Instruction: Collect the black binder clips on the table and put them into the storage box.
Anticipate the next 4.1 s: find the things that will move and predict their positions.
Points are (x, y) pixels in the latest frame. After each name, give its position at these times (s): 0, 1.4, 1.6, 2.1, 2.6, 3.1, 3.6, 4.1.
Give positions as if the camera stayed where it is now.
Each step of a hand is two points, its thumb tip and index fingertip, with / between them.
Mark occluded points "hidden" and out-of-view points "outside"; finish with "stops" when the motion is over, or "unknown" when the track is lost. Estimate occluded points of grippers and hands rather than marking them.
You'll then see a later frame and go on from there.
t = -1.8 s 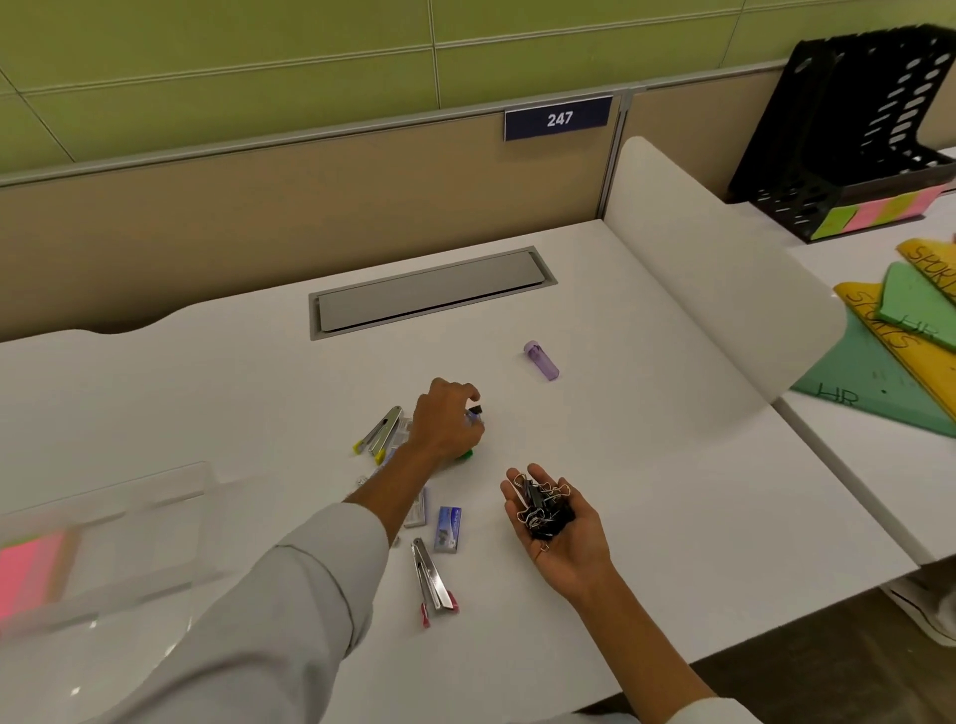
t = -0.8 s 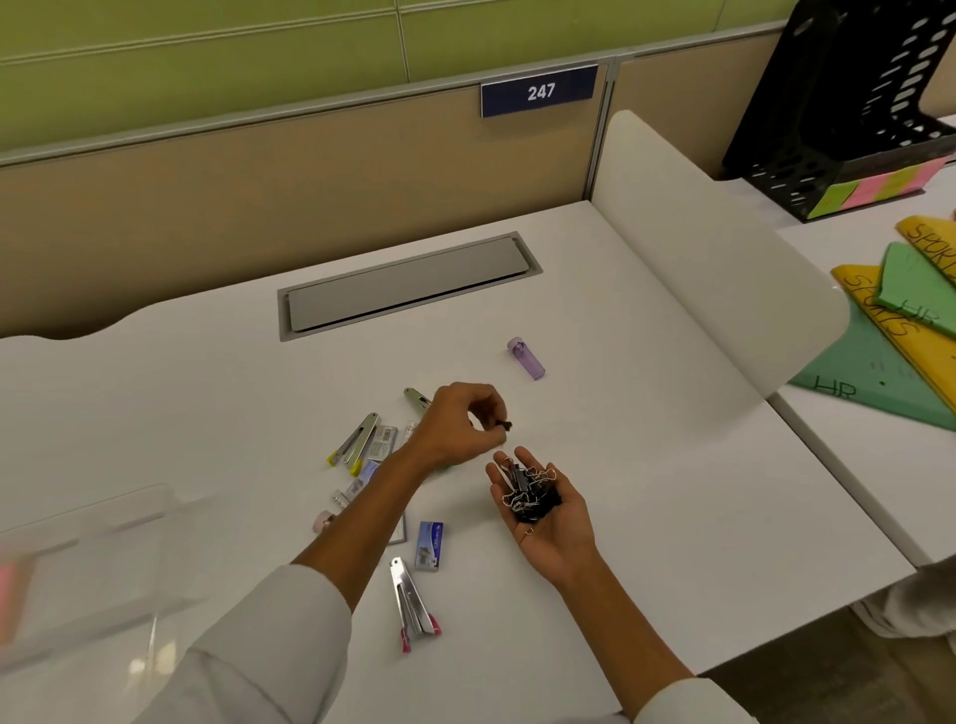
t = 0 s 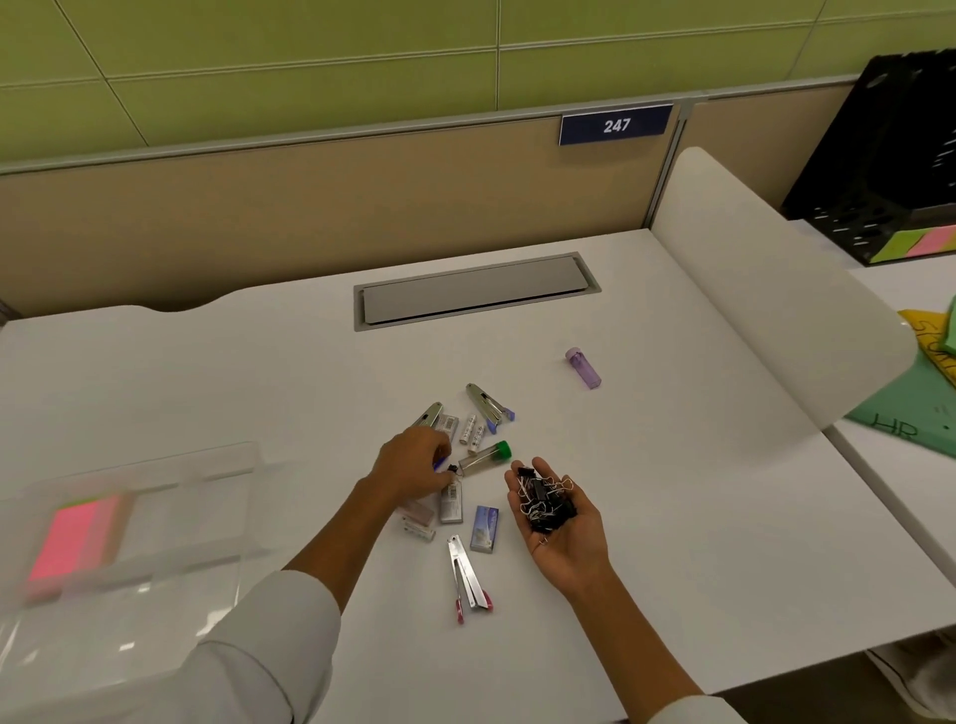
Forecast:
bunch of black binder clips: (545, 502) (489, 518) (454, 524) (233, 541) (183, 492) (156, 514) (141, 523) (141, 523)
left hand: (453, 474)/(450, 457) (431, 503)/(430, 481) (355, 499)/(347, 466) (119, 624)/(95, 542) (129, 648)/(95, 559) (128, 646)/(83, 557) (128, 647)/(95, 557) (176, 600)/(143, 517)
right hand: (555, 480)/(524, 466) (492, 500)/(461, 491) (449, 509)/(416, 499) (201, 540)/(154, 531) (164, 479)/(107, 487) (120, 468)/(90, 494) (131, 459)/(96, 491) (271, 472)/(220, 478)

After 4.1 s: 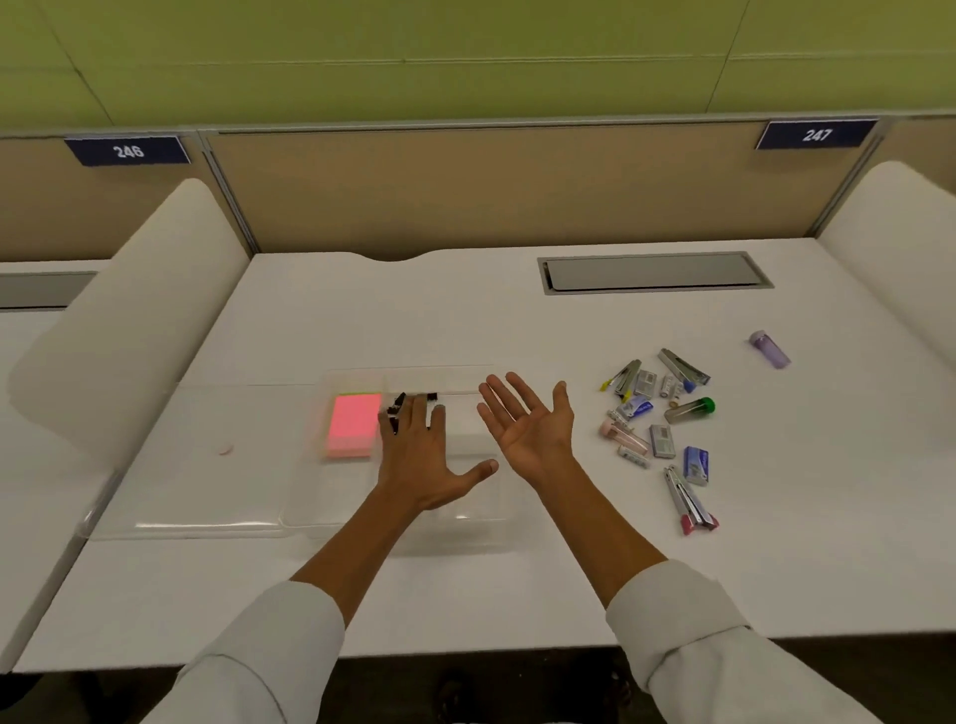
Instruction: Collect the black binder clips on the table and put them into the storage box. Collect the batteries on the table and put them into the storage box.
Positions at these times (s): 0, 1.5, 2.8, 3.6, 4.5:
white battery: (633, 457) (688, 404) (720, 433) (740, 439) (742, 440)
white battery: (618, 421) hidden (698, 434) (719, 441) (718, 441)
left hand: (495, 460)/(441, 402) (703, 429)/(679, 385) (687, 397)/(690, 378) (684, 403)/(692, 381) (699, 401)/(696, 372)
right hand: (553, 380)/(501, 381) (712, 396)/(663, 396) (721, 411)/(691, 402) (749, 418)/(709, 411) (754, 418)/(710, 410)

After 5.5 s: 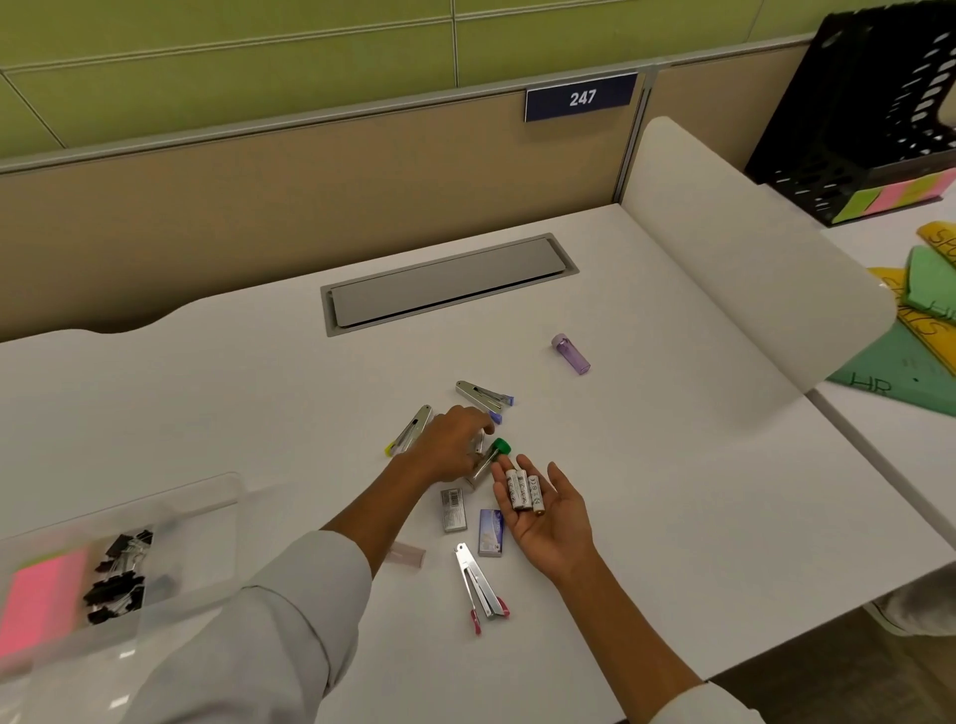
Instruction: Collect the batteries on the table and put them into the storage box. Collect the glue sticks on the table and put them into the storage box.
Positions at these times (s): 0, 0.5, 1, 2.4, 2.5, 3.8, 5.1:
white battery: (536, 494) (527, 492) (506, 510) hidden hidden hidden hidden
white battery: (524, 490) (516, 488) (497, 508) hidden hidden hidden hidden
white battery: (514, 488) (507, 489) (491, 509) hidden hidden hidden hidden
white battery: (478, 442) (493, 454) (480, 505) hidden hidden hidden hidden
pink-capped glue stick: (402, 554) (402, 554) (402, 554) (402, 554) (402, 554) (407, 546) (571, 527)
left hand: (482, 458)/(490, 427) (504, 479)/(500, 421) (485, 523)/(457, 450) (192, 670)/(144, 578) (191, 673)/(145, 578) (433, 555)/(379, 519) (509, 468)/(485, 441)
right hand: (541, 466)/(508, 461) (534, 465)/(499, 459) (489, 485)/(473, 475) (167, 572)/(166, 528) (167, 575)/(167, 524) (538, 496)/(496, 495) (592, 487)/(544, 485)

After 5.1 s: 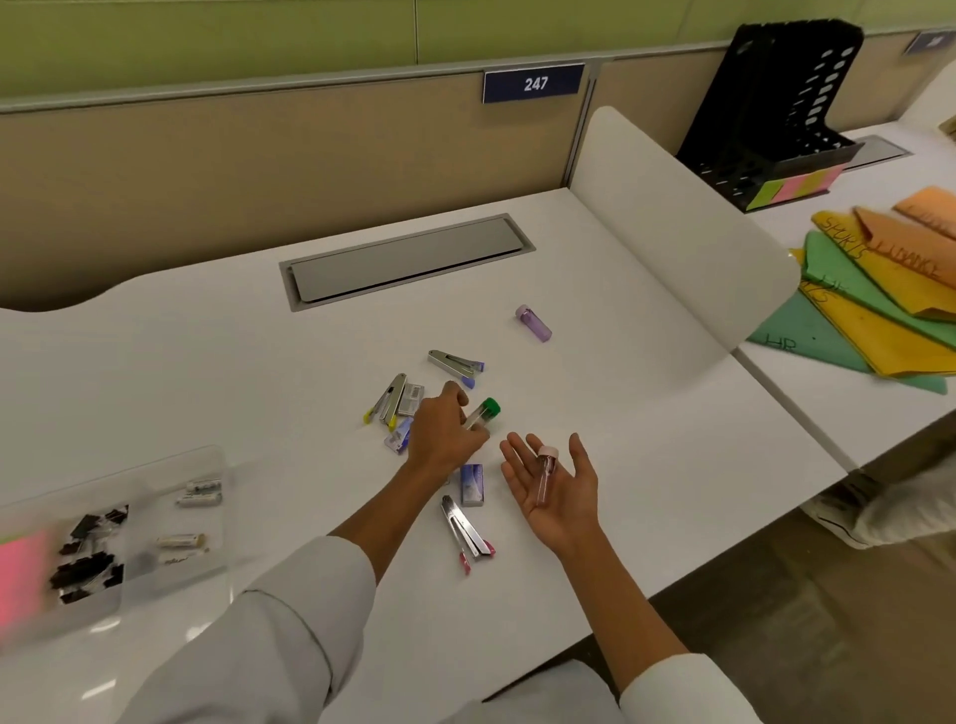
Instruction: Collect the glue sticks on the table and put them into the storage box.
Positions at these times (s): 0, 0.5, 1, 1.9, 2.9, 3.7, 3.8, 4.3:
pink-capped glue stick: (545, 473) (564, 426) (613, 393) (573, 412) (365, 543) outside outside hidden
green-capped glue stick: (480, 417) (545, 411) (590, 394) (558, 416) (341, 538) outside outside outside
purple glue stick: (533, 322) (533, 322) (536, 325) (583, 412) (388, 539) outside outside outside
left hand: (487, 424)/(463, 401) (542, 377)/(522, 373) (550, 349)/(531, 313) (593, 437)/(573, 361) (285, 618)/(236, 513) outside outside outside
right hand: (563, 435)/(519, 439) (565, 396)/(535, 399) (609, 366)/(580, 368) (566, 387)/(545, 387) (361, 549)/(328, 506) outside outside outside

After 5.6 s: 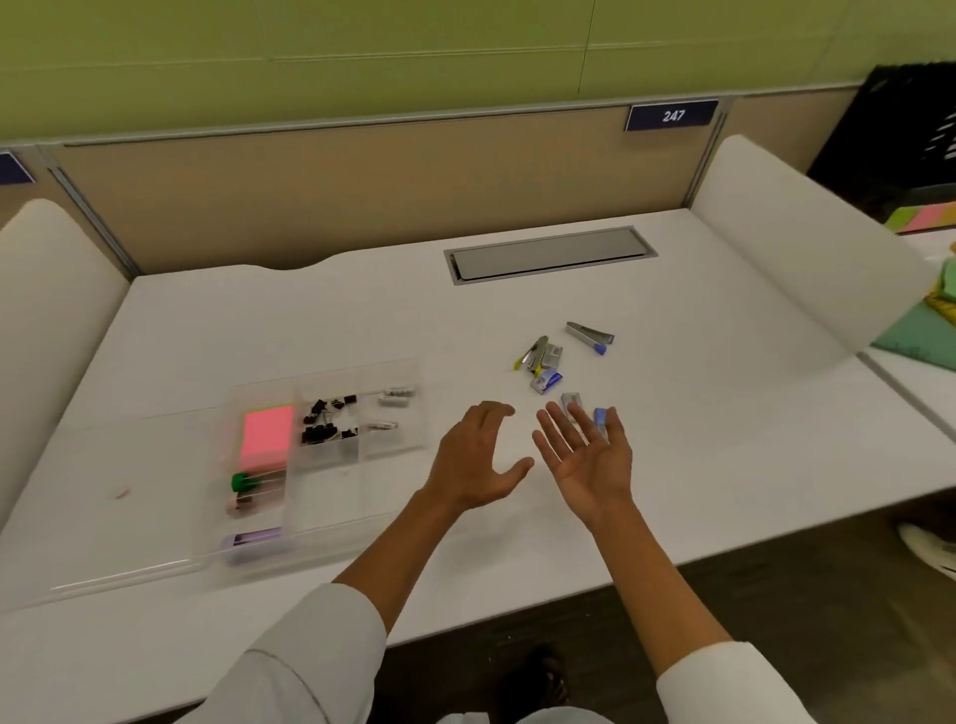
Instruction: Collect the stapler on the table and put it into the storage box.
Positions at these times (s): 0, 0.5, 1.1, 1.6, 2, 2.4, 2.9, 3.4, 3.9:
pink-tipped metal stapler: hidden (605, 468) (595, 393) (617, 407) (626, 397) (609, 381) (618, 384) (626, 390) (623, 382)
yellow-tipped metal stapler: (532, 355) (532, 355) (532, 355) (532, 355) (536, 351) (577, 319) (611, 381) (622, 386) (611, 381)
blue-tipped metal stapler: (590, 336) (590, 336) (590, 336) (590, 336) (590, 336) (590, 336) (590, 336) (605, 341) (630, 336)
left hand: (534, 461)/(511, 411) (588, 473)/(605, 440) (605, 404)/(585, 405) (542, 359)/(524, 342) (547, 364)/(523, 353) (576, 307)/(566, 298) (617, 319)/(598, 319) (594, 343)/(598, 333) (646, 339)/(619, 321)
right hand: (599, 408)/(562, 407) (706, 424)/(657, 418) (631, 396)/(599, 396) (647, 374)/(604, 375) (660, 359)/(609, 367) (638, 343)/(591, 354) (630, 350)/(602, 352) (647, 355)/(618, 355) (656, 341)/(608, 347)

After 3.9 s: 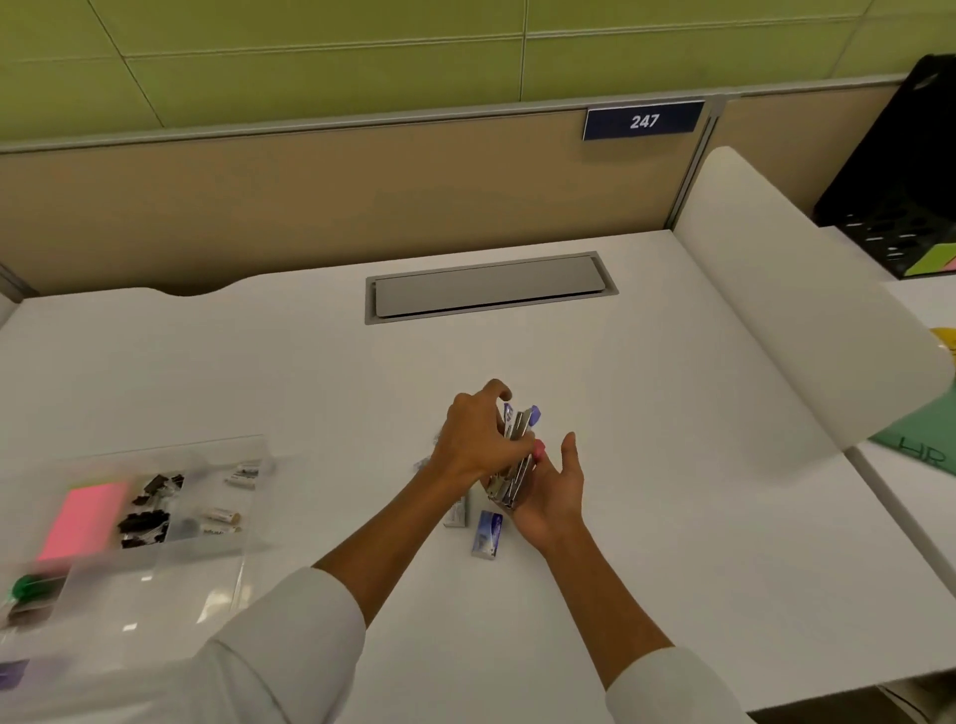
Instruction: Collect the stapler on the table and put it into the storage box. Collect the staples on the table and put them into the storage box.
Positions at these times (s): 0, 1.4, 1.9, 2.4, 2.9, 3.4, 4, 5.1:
pink-tipped metal stapler: (518, 478) (141, 569) (118, 575) (124, 607) stops
yellow-tipped metal stapler: (505, 475) (127, 571) (113, 575) (114, 607) stops
blue-tipped metal stapler: (518, 430) (128, 589) (109, 587) (125, 616) stops
blue staple box: (487, 534) (487, 534) (487, 534) (487, 534) (487, 534) (487, 534) (487, 534) (503, 511)
left hand: (536, 437)/(512, 405) (52, 715)/(42, 558) (34, 718)/(44, 556) (61, 702)/(43, 559) (63, 684)/(61, 543) (296, 581)/(292, 517) (490, 554)/(491, 496) (453, 531)/(457, 480)
right hand: (561, 432)/(506, 431) (76, 619)/(109, 587) (83, 623)/(112, 572) (96, 587)/(135, 550) (168, 550)/(163, 551) (413, 539)/(381, 527) (581, 523)/(540, 507) (531, 485)/(494, 478)

